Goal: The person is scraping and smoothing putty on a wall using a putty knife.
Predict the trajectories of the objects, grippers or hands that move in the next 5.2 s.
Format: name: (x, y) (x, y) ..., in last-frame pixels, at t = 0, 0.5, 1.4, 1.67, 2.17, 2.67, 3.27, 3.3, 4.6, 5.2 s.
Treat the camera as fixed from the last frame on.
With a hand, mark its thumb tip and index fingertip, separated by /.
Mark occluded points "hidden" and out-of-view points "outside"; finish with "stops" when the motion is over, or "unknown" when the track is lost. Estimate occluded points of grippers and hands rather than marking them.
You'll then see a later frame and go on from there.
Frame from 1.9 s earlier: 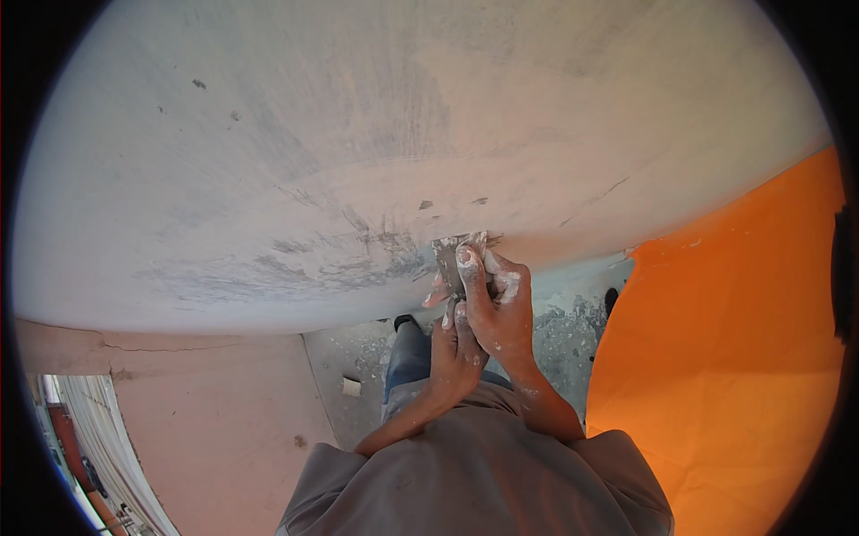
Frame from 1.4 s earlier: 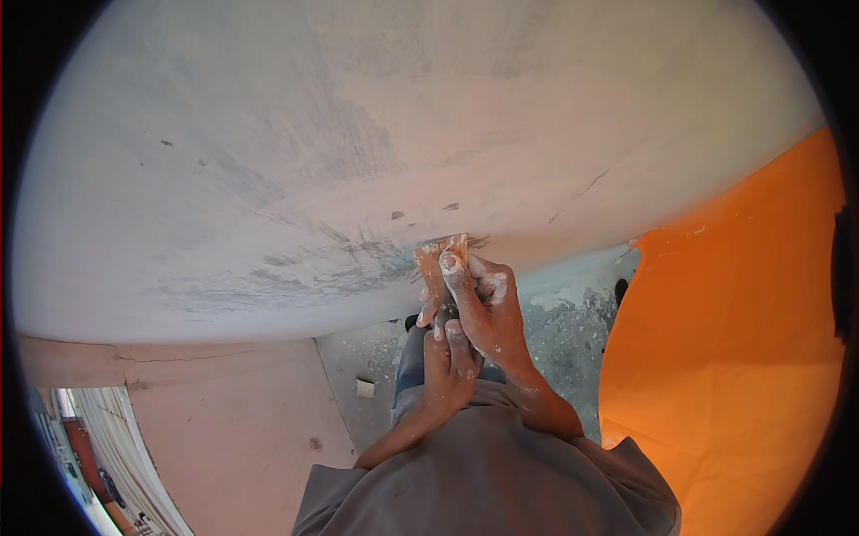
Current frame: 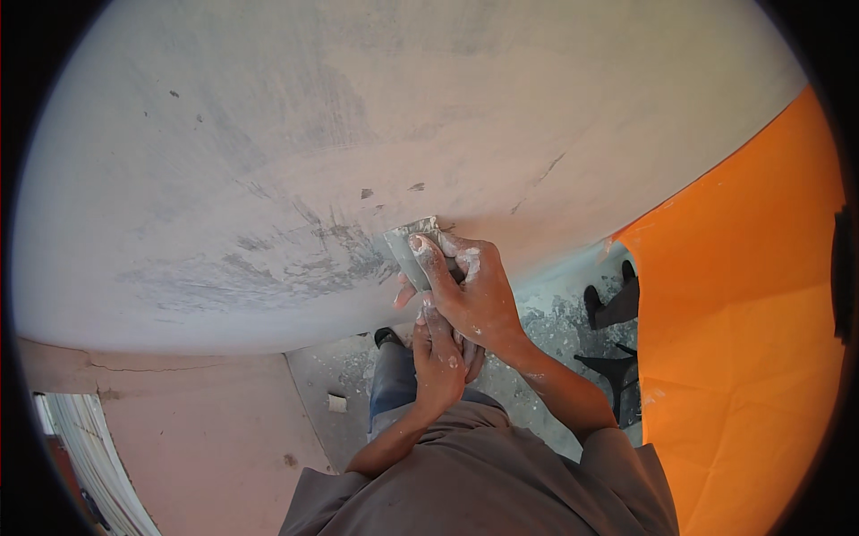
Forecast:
metal putty knife with wooden handle: (429, 276) (412, 275) (406, 275) (416, 274) (428, 273) (396, 261) (472, 336) (476, 336) (437, 354) (360, 266)
left hand: (434, 306)/(454, 311) (409, 303)/(428, 326) (405, 302)/(422, 329) (417, 300)/(438, 313) (439, 308)/(453, 306) (396, 289)/(396, 303) (462, 366)/(459, 375) (466, 369)/(463, 374) (305, 398)/(305, 411) (342, 244)/(359, 253)
right hand: (416, 243)/(408, 262) (417, 232)/(392, 261) (414, 230)/(385, 267) (416, 236)/(399, 265) (414, 241)/(404, 260) (424, 217)/(385, 248) (473, 326)/(459, 338) (478, 328)/(465, 343) (437, 349)/(420, 366) (364, 264)/(355, 280)

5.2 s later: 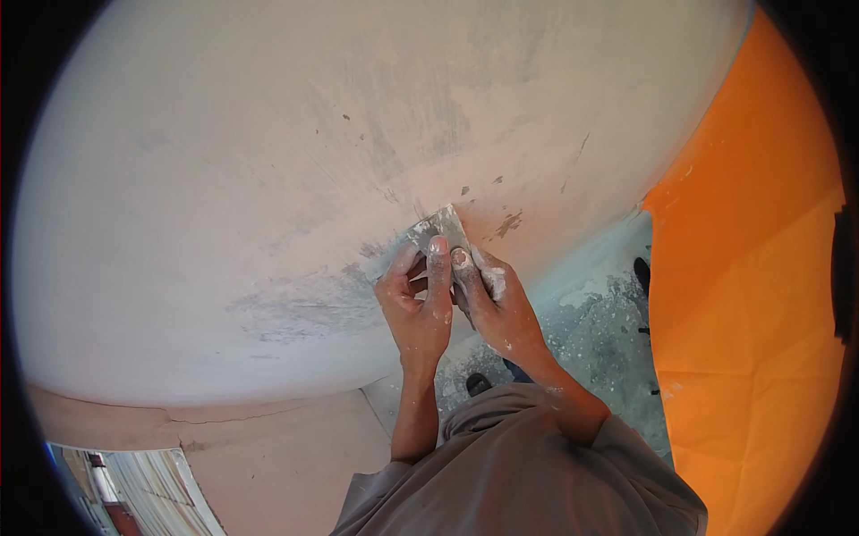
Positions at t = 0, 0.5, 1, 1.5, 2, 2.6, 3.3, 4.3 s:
metal putty knife with wooden handle: (454, 259) (449, 259) (459, 264) (484, 283) (681, 180) hidden (747, 84) hidden
left hand: (439, 242)/(450, 249) (440, 229)/(447, 239) (451, 240)/(460, 256) (465, 253)/(466, 248) (353, 278)/(332, 216) (176, 239)/(132, 180) (164, 246)/(132, 188) unknown
right hand: (457, 256)/(448, 275) (451, 256)/(441, 272) (463, 262)/(454, 278) (489, 300)/(474, 316) (678, 182)/(656, 209) unknown

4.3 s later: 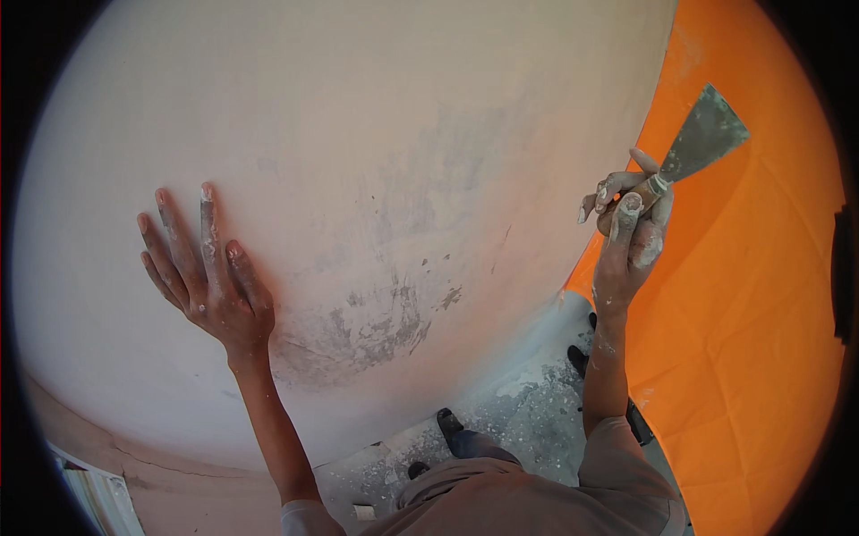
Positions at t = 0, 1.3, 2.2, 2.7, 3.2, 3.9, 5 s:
metal putty knife with wooden handle: (667, 177) (510, 224) (567, 236) (545, 256) (503, 288) (483, 305) (452, 374)
right hand: (637, 190)/(638, 153) (536, 234)/(540, 240) (552, 256)/(547, 260) (523, 273)/(525, 278) (502, 314)/(507, 315) (484, 329)/(489, 332) (471, 383)/(464, 398)

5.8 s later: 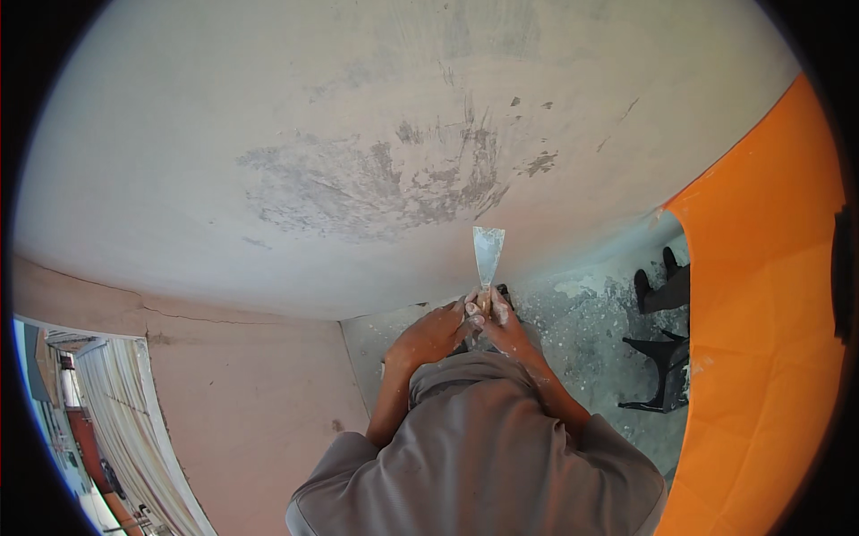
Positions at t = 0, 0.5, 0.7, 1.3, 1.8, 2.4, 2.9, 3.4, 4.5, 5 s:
metal putty knife with wooden handle: (486, 279) (443, 279) (424, 251) (418, 238) (416, 241) (426, 240) (412, 242) (423, 239) (423, 231) (415, 237)
left hand: (473, 326)/(469, 297) (424, 281)/(432, 276) (418, 241)/(437, 239) (418, 209)/(427, 215) (413, 214)/(419, 224) (421, 208)/(439, 207) (412, 213)/(420, 225) (420, 203)/(437, 202) (419, 201)/(436, 198) (411, 201)/(426, 203)
right hand: (471, 311)/(470, 296) (435, 297)/(427, 280) (427, 250)/(421, 246) (418, 230)/(412, 221) (416, 231)/(408, 218) (425, 230)/(416, 223) (412, 230)/(400, 221) (423, 225)/(413, 227) (423, 228)/(417, 228) (418, 223)/(401, 232)

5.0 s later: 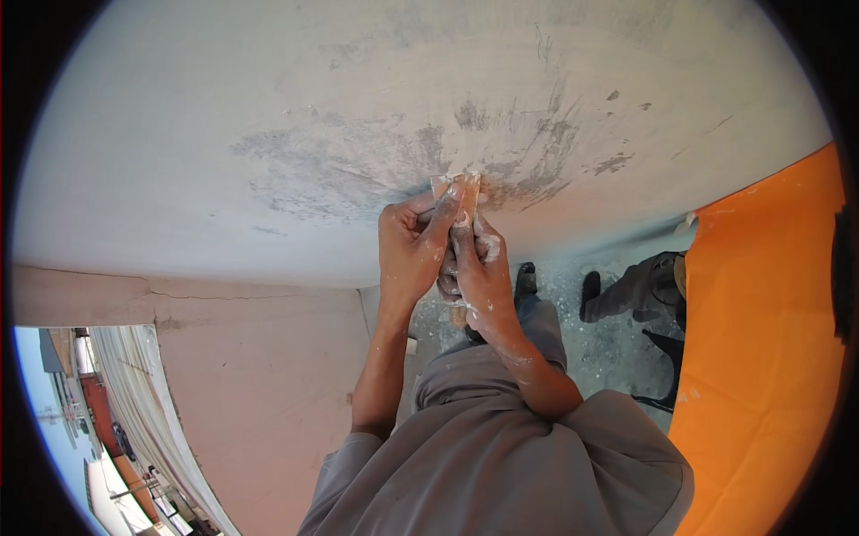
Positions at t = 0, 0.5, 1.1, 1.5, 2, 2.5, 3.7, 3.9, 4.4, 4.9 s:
metal putty knife with wooden handle: (456, 233) (459, 230) (459, 225) (454, 229) (466, 219) (447, 230) (459, 220) (466, 217) (445, 226) (473, 213)
left hand: (455, 192)/(472, 194) (457, 191)/(475, 199) (455, 188)/(473, 191) (454, 193)/(465, 208) (458, 184)/(483, 180) (452, 185)/(456, 213) (460, 180)/(478, 196) (458, 179)/(481, 176) (450, 176)/(454, 207) (464, 174)/(489, 173)
right hand: (460, 216)/(440, 224) (460, 216)/(441, 232) (459, 214)/(443, 228) (454, 215)/(438, 219) (470, 215)/(461, 214) (454, 211)/(433, 219) (462, 210)/(446, 220) (469, 207)/(460, 211) (453, 200)/(432, 216) (474, 206)/(464, 207)

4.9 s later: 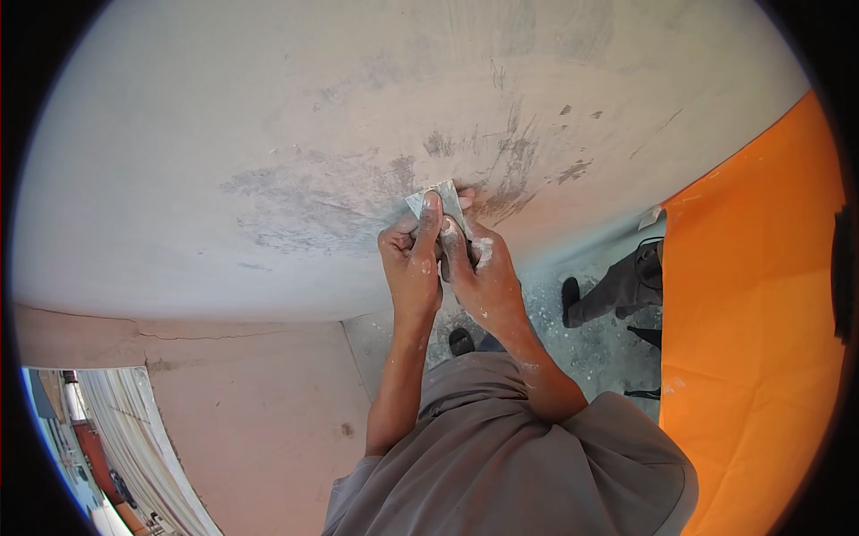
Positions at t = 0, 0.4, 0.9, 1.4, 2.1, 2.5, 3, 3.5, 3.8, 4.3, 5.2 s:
metal putty knife with wooden handle: (444, 234) (439, 238) (429, 244) (449, 222) (502, 282) (546, 188) (464, 268) (433, 282) (419, 269) (414, 261) (418, 252)
left hand: (433, 198)/(456, 195) (426, 197)/(448, 197) (426, 201)/(440, 215) (424, 190)/(458, 187) (362, 358)/(363, 359) (399, 349)/(404, 346) (431, 349)/(431, 314) (418, 304)/(446, 313) (416, 287)/(437, 305) (410, 282)/(429, 301) (411, 273)/(439, 298)
right hand: (445, 228)/(436, 230) (436, 230)/(429, 238) (429, 224)/(413, 244) (455, 225)/(448, 214) (498, 278)/(491, 283) (533, 185)/(511, 192) (447, 234)/(414, 232) (438, 231)/(413, 244) (418, 232)/(402, 235) (416, 225)/(398, 234) (413, 215)/(397, 220)

